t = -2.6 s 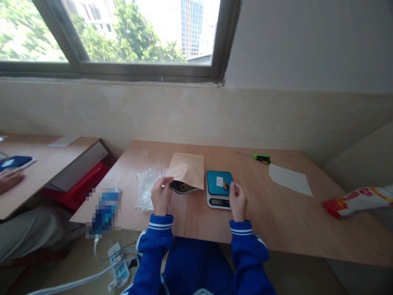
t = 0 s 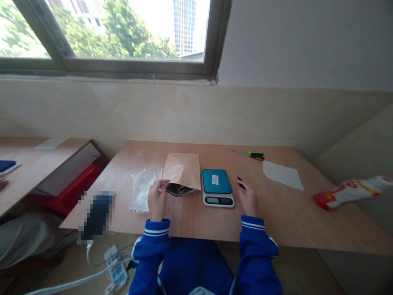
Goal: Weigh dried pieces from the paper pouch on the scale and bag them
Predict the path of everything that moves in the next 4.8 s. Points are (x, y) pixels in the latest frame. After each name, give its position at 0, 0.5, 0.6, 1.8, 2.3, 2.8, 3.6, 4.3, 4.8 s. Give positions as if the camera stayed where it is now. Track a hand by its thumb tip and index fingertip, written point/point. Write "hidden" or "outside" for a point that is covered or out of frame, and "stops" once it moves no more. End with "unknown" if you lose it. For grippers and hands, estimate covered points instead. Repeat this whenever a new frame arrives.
dark curled dried piece: (241, 184) hidden hidden (247, 190) (215, 183) stops
tan dried piece: hidden hidden hidden hidden (251, 194) (241, 183) (224, 178) stops
right hand: (238, 186)/(233, 182) (246, 198)/(241, 191) (246, 199)/(241, 191) (243, 189)/(240, 185) (228, 182)/(227, 175) (238, 184)/(240, 181) (179, 198)/(173, 185) (187, 192)/(179, 187) (216, 182)/(219, 172)

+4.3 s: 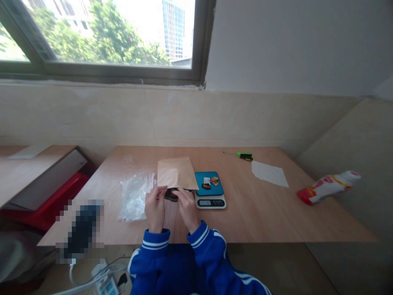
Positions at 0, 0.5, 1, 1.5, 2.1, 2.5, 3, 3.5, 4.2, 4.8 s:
right hand: (179, 196)/(171, 192) (207, 185)/(210, 174) (209, 174)/(208, 167) (218, 186)/(216, 184) (205, 196)/(197, 193) (176, 196)/(170, 190) (176, 192)/(172, 190) (175, 194)/(171, 192) (175, 196)/(170, 191) (190, 196)/(184, 194)

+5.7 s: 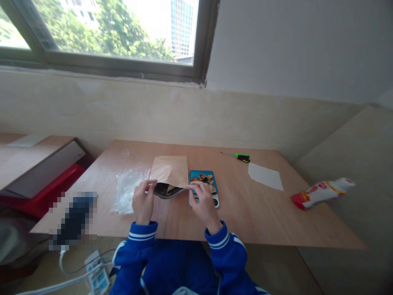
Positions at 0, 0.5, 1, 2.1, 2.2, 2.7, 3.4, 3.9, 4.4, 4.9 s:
pale dried slice: hidden hidden hidden (172, 193) (180, 190) (198, 186) (200, 188) stops
left hand: (155, 183)/(156, 182) (161, 186)/(163, 184) (163, 187)/(164, 185) (159, 186)/(161, 184) (158, 186)/(160, 184) (155, 186)/(157, 184) (155, 187)/(157, 185) (157, 188)/(159, 186) (159, 188)/(161, 187) (156, 186)/(158, 184)
right hand: (191, 192)/(185, 187) (174, 191)/(175, 185) (179, 191)/(175, 187) (174, 195)/(171, 188) (188, 196)/(186, 187) (201, 190)/(195, 189) (165, 227)/(156, 225) (171, 195)/(166, 190) (174, 190)/(168, 188) (170, 198)/(165, 189)

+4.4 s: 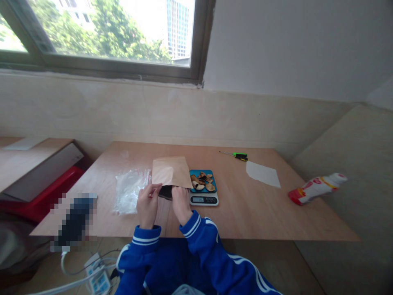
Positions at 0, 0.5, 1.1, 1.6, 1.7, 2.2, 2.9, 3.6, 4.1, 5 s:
small dark dried piece: hidden hidden (210, 166) (208, 173) (208, 173) (208, 173) (208, 173) hidden hidden hidden
thin tan dried slice: hidden hidden hidden hidden hidden hidden (211, 180) (218, 178) (176, 205) hidden
right hand: (174, 189)/(168, 187) (170, 197)/(165, 188) (210, 168)/(211, 164) (210, 173)/(208, 171) (213, 173)/(210, 170) (219, 181)/(215, 180) (214, 181)/(213, 180) (218, 180)/(219, 183) (182, 207)/(183, 207) (171, 202)/(170, 203)

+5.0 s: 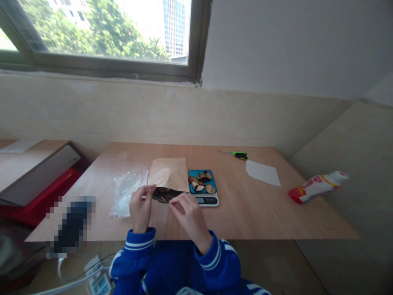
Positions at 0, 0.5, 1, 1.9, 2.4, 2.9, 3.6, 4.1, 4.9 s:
small clear zip bag: (158, 177) (159, 176) (159, 178) (165, 179) (195, 197) (195, 189) (183, 199) stops
pale dried slice: (200, 188) (200, 188) (200, 188) (200, 188) hidden hidden (200, 182) (186, 194) (179, 204)
left hand: (153, 189)/(155, 186) (154, 187)/(156, 185) (152, 191)/(154, 185) (169, 192)/(167, 197) (183, 195)/(183, 198) (180, 188)/(183, 180) (174, 186)/(173, 192) (175, 186)/(177, 188) (168, 186)/(166, 193)
right hand: (170, 205)/(169, 205) (176, 204)/(170, 202) (201, 201)/(194, 200) (205, 199)/(200, 194) (205, 198)/(207, 205) (198, 189)/(205, 181) (207, 185)/(204, 185) (195, 193)/(191, 193) (200, 181)/(194, 174)

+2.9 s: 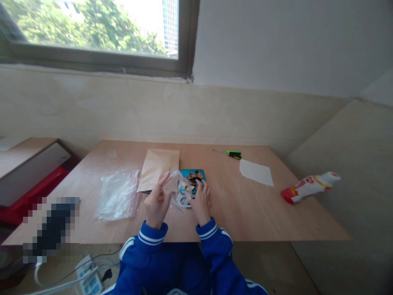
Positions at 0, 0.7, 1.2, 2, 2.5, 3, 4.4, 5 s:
small clear zip bag: (181, 190) (169, 200) (170, 201) (167, 202) stops
pale dried slice: hidden (190, 182) (172, 195) (165, 205) (166, 207) (167, 208) hidden hidden
handful of brown dried pieces: (194, 177) (194, 177) (194, 177) (194, 177) (189, 179) (186, 179) (168, 205) (167, 205)
left hand: (165, 189)/(169, 181) (160, 187)/(159, 193) (162, 187)/(163, 189) (153, 186)/(151, 194) stops
right hand: (188, 189)/(196, 181) (197, 185)/(194, 185) (182, 194)/(178, 194) (189, 182)/(182, 175) (193, 181)/(190, 175) (189, 181)/(186, 173) (186, 183)/(184, 175) (189, 180)/(185, 177)

